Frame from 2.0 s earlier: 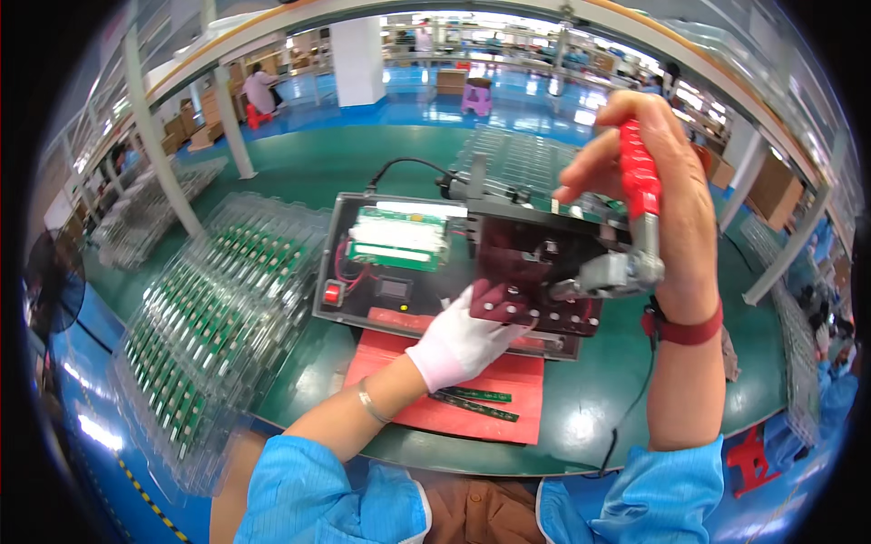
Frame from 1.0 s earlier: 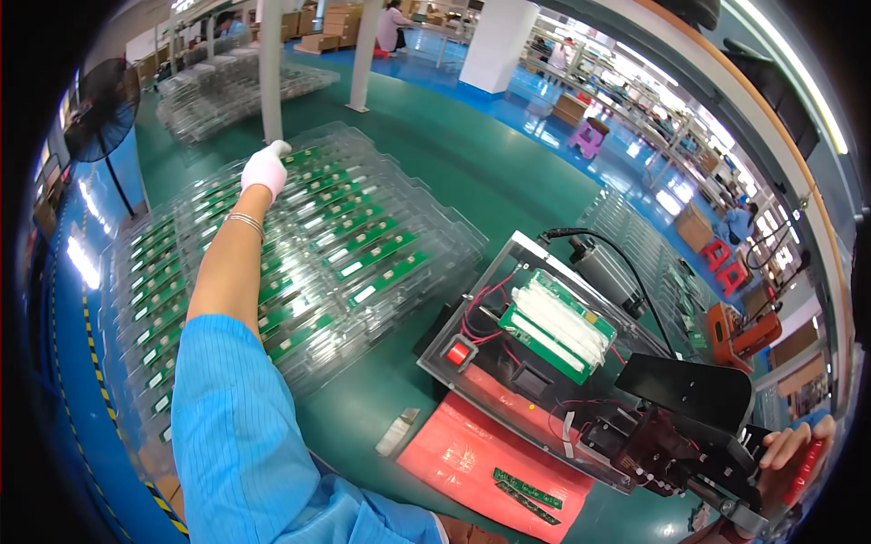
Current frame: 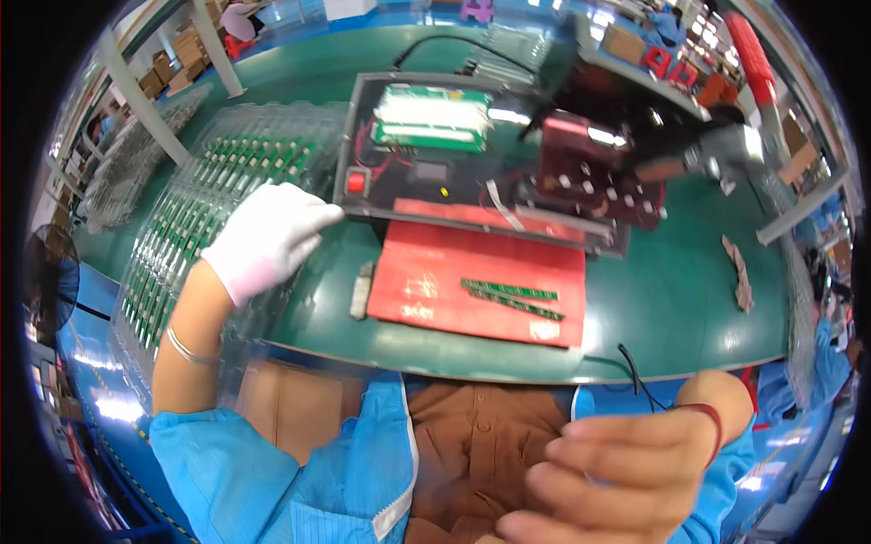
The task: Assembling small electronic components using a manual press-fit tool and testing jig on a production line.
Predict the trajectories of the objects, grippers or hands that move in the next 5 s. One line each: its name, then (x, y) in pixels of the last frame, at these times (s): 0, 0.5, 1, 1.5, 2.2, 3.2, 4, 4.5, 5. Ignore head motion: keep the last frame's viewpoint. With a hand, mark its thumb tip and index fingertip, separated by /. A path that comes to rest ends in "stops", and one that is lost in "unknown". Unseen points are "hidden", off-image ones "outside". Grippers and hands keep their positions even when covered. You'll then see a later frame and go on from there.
red-handled toggle clamp lever: (750, 57) (750, 57) (750, 57) (750, 57) (750, 57) (750, 57) (750, 57) (750, 57) (819, 177)
narrow green circuit board strip: (517, 305) (517, 305) (529, 307) (502, 266) (570, 241) hidden hidden hidden hidden
left hand: (314, 239)/(333, 216) (450, 345)/(472, 320) (501, 299)/(510, 290) (472, 296)/(477, 273) (537, 248)/(559, 238) (551, 214)/(577, 208) (547, 242)/(571, 212) (526, 290)/(554, 275) (464, 301)/(484, 282)
right hand: (531, 520)/(527, 513) outside outside (666, 501)/(641, 516) (690, 498)/(670, 537) (722, 471)/(698, 510) (720, 470)/(682, 510) (705, 304)/(697, 310) unknown

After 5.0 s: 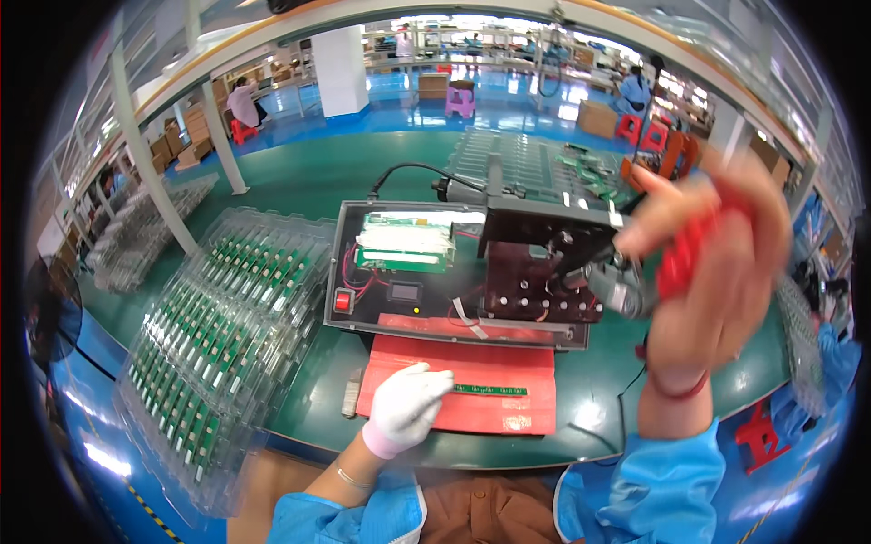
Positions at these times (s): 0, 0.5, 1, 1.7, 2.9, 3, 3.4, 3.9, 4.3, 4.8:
red-handled toggle clamp lever: (691, 252) (614, 347) (608, 354) (568, 448) (554, 462) (553, 464) (559, 462) (566, 467) (570, 463) (579, 442)
left hand: (435, 400)/(449, 384) (337, 312)/(316, 283) (399, 373)/(399, 341) (475, 405)/(481, 394) stops
right hand: (727, 224)/(679, 152) (570, 401)/(576, 384) (564, 367)/(577, 390) (535, 463)/(535, 482) (524, 475)/(520, 496) (524, 476)/(520, 497) (527, 480)/(524, 502) (527, 475)/(526, 500) (538, 464)/(533, 492) (542, 462)/(543, 482)

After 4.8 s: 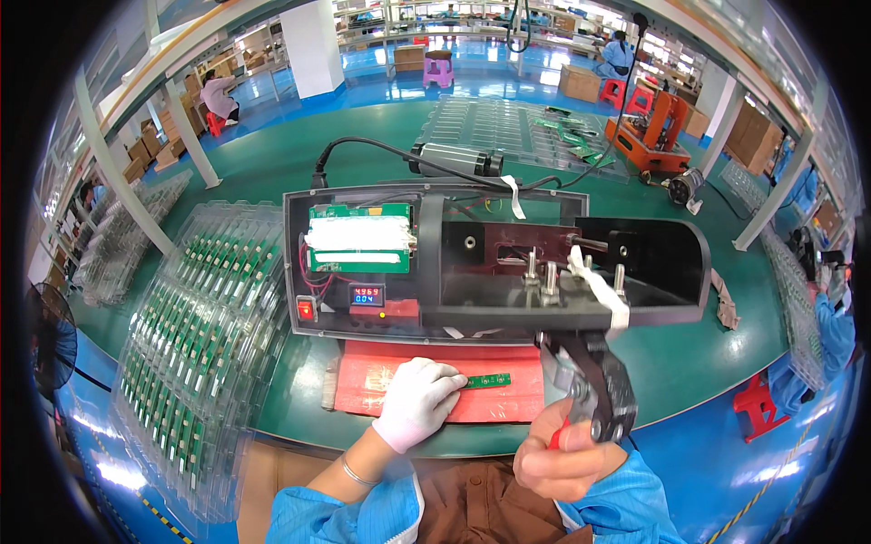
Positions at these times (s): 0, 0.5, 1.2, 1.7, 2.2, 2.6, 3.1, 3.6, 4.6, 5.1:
red-handled toggle clamp lever: (559, 438) (573, 362) (578, 353) stops
left hand: (456, 393)/(463, 379) (454, 391)/(461, 377) (429, 372)/(445, 348) (434, 348)/(432, 301) (498, 290)/(428, 225) (479, 290)/(435, 227) (481, 289)/(441, 227) unknown
right hand: (519, 462)/(520, 484) (524, 380)/(533, 397) (601, 283)/(630, 242) (566, 275)/(580, 236) (559, 285)/(572, 244) (561, 284)/(577, 244) (570, 287)/(571, 262) (566, 283)/(572, 259) (555, 298)/(578, 252) (549, 298)/(577, 249)

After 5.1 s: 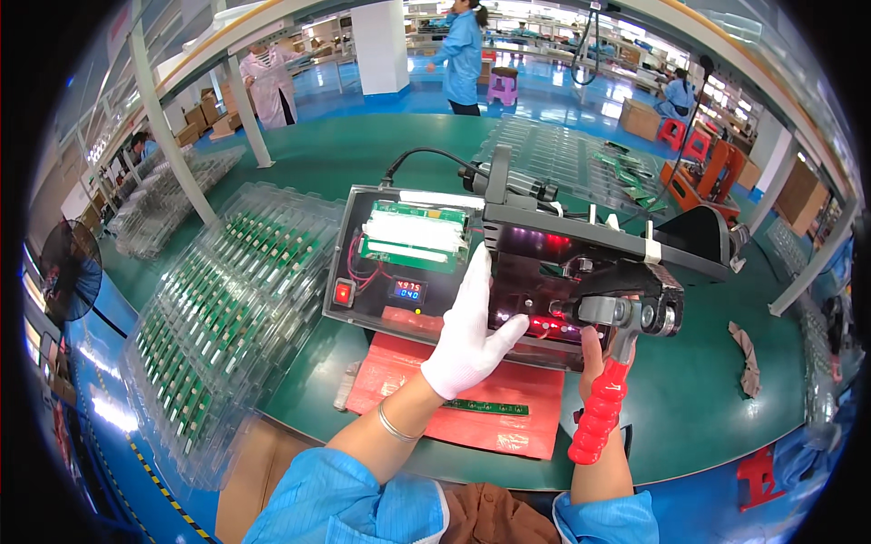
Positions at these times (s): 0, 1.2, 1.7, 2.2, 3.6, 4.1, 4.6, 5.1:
right hand: (583, 341)/(619, 297) (591, 338)/(626, 292) (603, 334)/(619, 298) (607, 333)/(620, 300) (567, 333)/(615, 294) (580, 329)/(630, 289) (587, 364)/(598, 336) (595, 374)/(598, 353)

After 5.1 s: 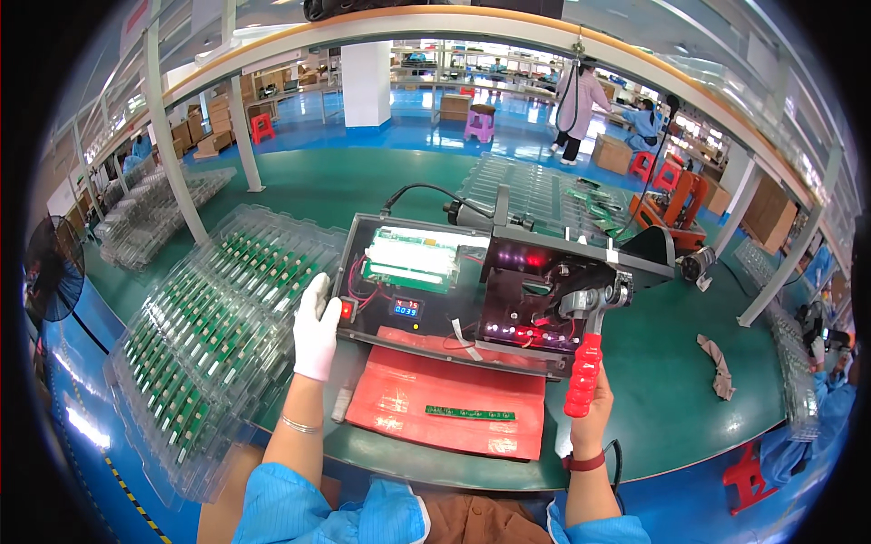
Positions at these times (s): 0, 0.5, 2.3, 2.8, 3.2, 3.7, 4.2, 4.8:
red-handled toggle clamp lever: (582, 377) (582, 377) (700, 214) (694, 210) (689, 206) (682, 201) (622, 196) (600, 185)
narrow green circuit board strip: hidden hidden (233, 237) (222, 232) (216, 237) hidden hidden hidden
left hand: (338, 308)/(326, 276) (332, 303)/(327, 277) (212, 254)/(225, 237) (208, 243)/(214, 236) (203, 241)/(209, 236) (349, 355)/(366, 343) (453, 416)/(469, 404) (505, 367)/(517, 343)
right hand: (574, 380)/(576, 362) (594, 421)/(614, 390) (682, 180)/(660, 165) unknown

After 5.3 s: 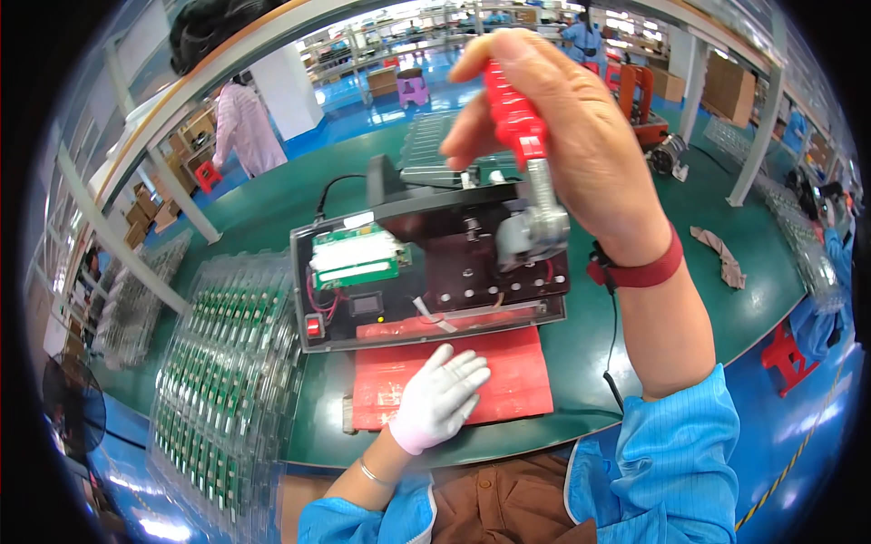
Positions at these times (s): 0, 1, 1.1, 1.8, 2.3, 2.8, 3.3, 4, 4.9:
red-handled toggle clamp lever: (513, 112) (561, 320) (557, 322) (551, 330) (548, 437) (538, 458) (534, 460) (541, 461) (563, 452)
left hand: (474, 392)/(485, 359) (326, 352)/(310, 326) (315, 332)/(296, 308) (425, 396)/(436, 372) (456, 403)/(466, 383) (453, 403)/(462, 386) (455, 403)/(463, 386) (455, 405)/(461, 390) (458, 404)/(467, 386)
right hand: (513, 44)/(446, 70) (537, 393)/(547, 365) (531, 390)/(544, 369) (524, 343)/(530, 382) (514, 457)/(516, 474) (510, 472)/(509, 489) (506, 474)/(505, 492) (510, 476)/(507, 494) (529, 456)/(525, 489)

